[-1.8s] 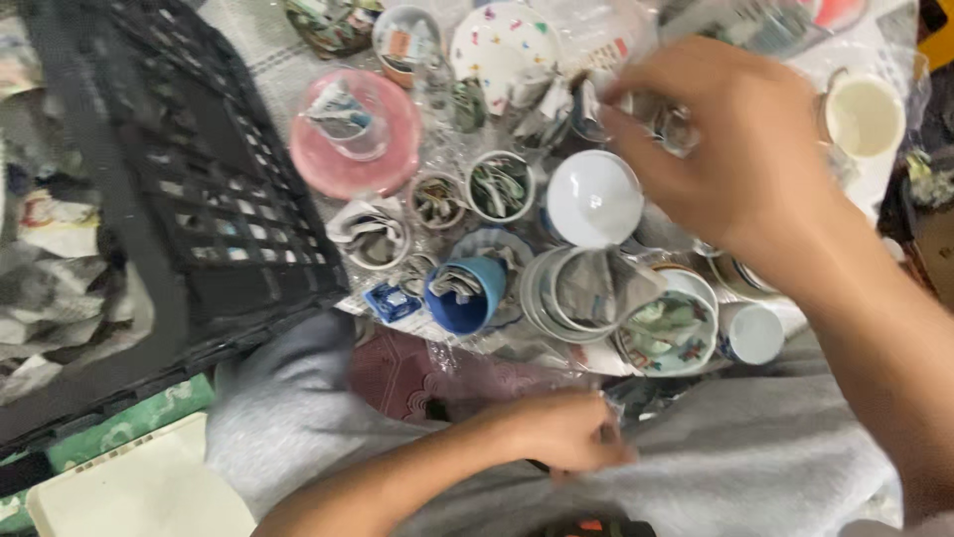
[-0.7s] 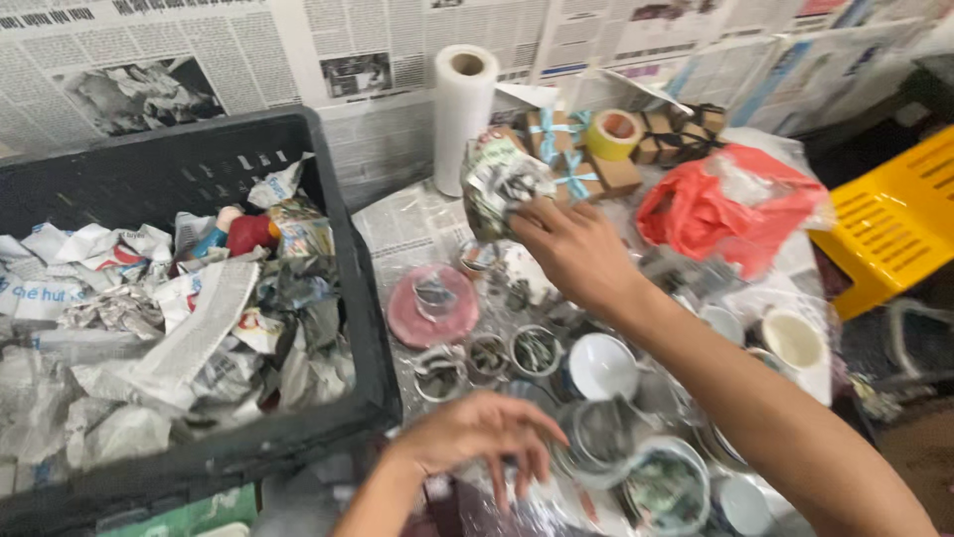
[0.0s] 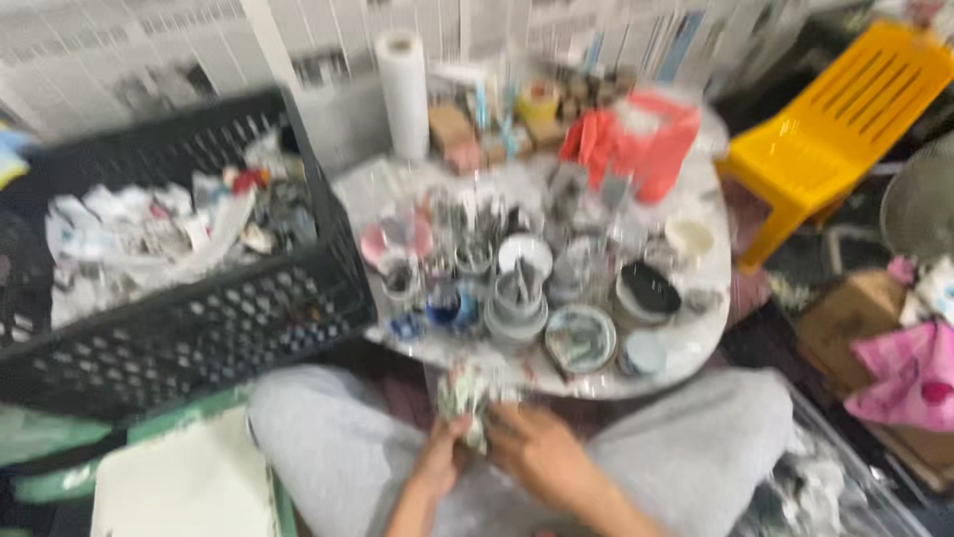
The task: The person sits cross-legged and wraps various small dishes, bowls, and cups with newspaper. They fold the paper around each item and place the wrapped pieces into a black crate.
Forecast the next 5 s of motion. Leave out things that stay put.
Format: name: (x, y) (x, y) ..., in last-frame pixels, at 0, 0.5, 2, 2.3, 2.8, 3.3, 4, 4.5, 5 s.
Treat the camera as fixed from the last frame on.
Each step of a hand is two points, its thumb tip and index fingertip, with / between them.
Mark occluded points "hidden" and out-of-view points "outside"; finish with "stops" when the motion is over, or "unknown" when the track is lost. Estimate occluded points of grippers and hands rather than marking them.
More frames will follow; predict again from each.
newspaper wrapping sheet: (468, 400) (474, 373) (487, 363) (488, 359) (489, 371) (466, 355) (474, 347) (471, 338) (443, 360)
blue-grey ceramic cup: hidden hidden hidden hidden hidden (443, 349) (470, 352) (458, 355) (463, 358)
left hand: (465, 398)/(464, 375) (466, 374)/(465, 353) (422, 347)/(468, 355) (423, 351)/(465, 353) (477, 389)/(482, 361) (402, 356)/(439, 344) (448, 377)/(451, 349) (434, 369)/(446, 345) (412, 348)/(452, 339)
right hand: (496, 454)/(485, 427) (477, 431)/(480, 400) (554, 365)/(565, 361) (557, 360)/(567, 352) (510, 400)/(507, 368) (492, 422)/(488, 411) (486, 397)/(500, 371) (480, 370)/(480, 366) (476, 431)/(474, 428)

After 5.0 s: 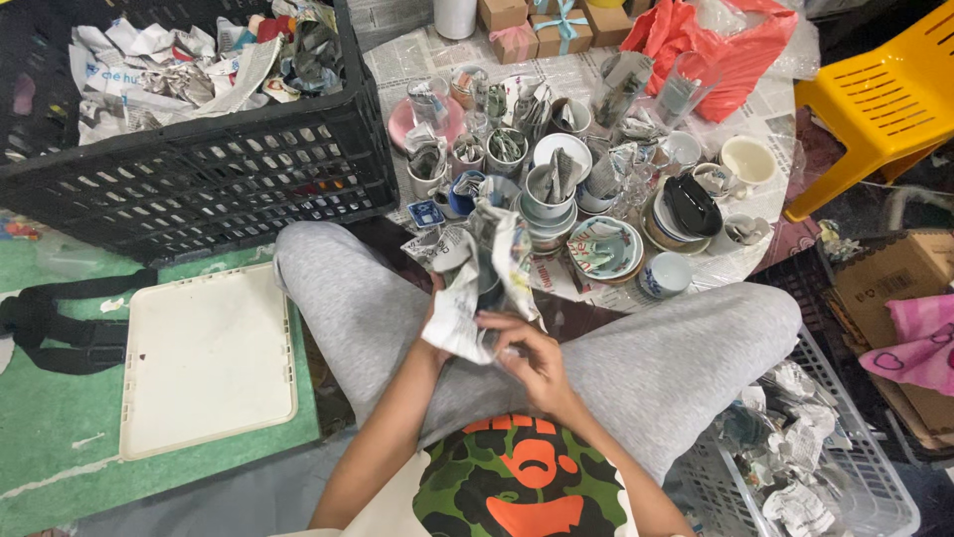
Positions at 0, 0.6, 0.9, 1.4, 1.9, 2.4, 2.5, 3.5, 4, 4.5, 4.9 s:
newspaper wrapping sheet: (477, 283) (456, 316) (459, 331) (511, 346) (504, 345) (509, 358) (516, 358) (588, 319) (579, 316) (587, 333) (527, 322)
blue-grey ceramic cup: (494, 288) (497, 293) (495, 295) (497, 313) (526, 314) (662, 282) (703, 254) (763, 150) (757, 154) (755, 143) (753, 132)
left hand: (444, 271)/(484, 268) (446, 284)/(479, 285) (452, 285)/(483, 287) (462, 284)/(494, 289) (469, 296)/(495, 302) (458, 293)/(517, 325) (461, 290)/(522, 322) (561, 281)/(594, 308) (565, 295)/(592, 311) (572, 298)/(578, 288) (500, 252)/(503, 250)
right hand: (504, 356)/(502, 353) (481, 398)/(476, 390) (475, 375)/(476, 355) (520, 317)/(528, 297) (541, 317)/(546, 297) (692, 279)/(684, 276) (739, 255)/(731, 254) (789, 148)/(792, 155) (771, 156)/(792, 152) (752, 110)/(762, 104) (635, 238)/(615, 164)

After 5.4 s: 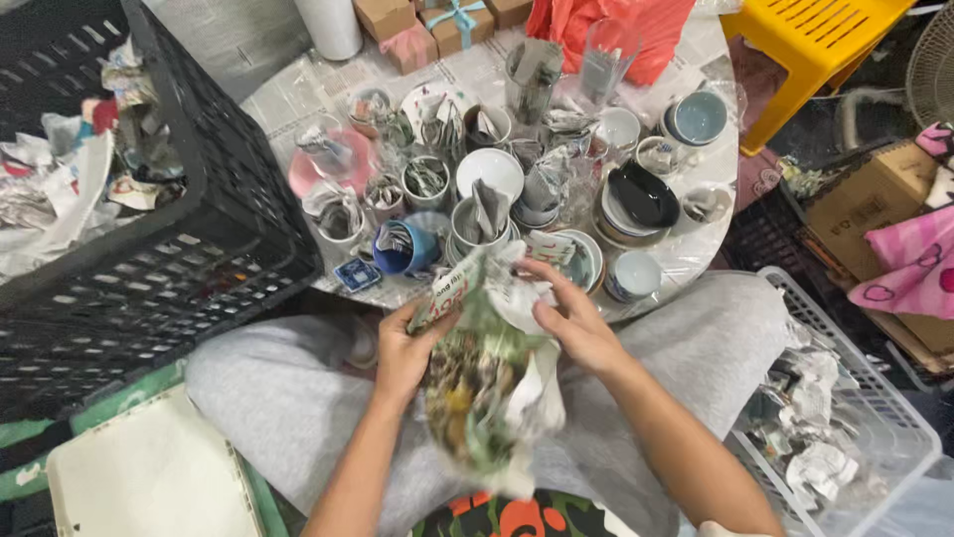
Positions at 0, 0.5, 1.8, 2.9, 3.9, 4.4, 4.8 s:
newspaper wrapping sheet: (489, 365) (504, 342) (520, 428) (499, 309) (501, 365) (511, 389) (517, 364)
left hand: (450, 317)/(446, 296) (450, 336)/(454, 306) (472, 436)/(498, 422) (476, 355)/(484, 325) (455, 348)/(467, 337) (462, 417)/(492, 401) (499, 397)/(517, 386)
right hand: (528, 297)/(521, 259) (542, 318)/(532, 273) (534, 367)/(516, 367) (523, 323)/(516, 266) (519, 339)/(500, 330) (529, 375)/(518, 377) (522, 330)/(501, 308)

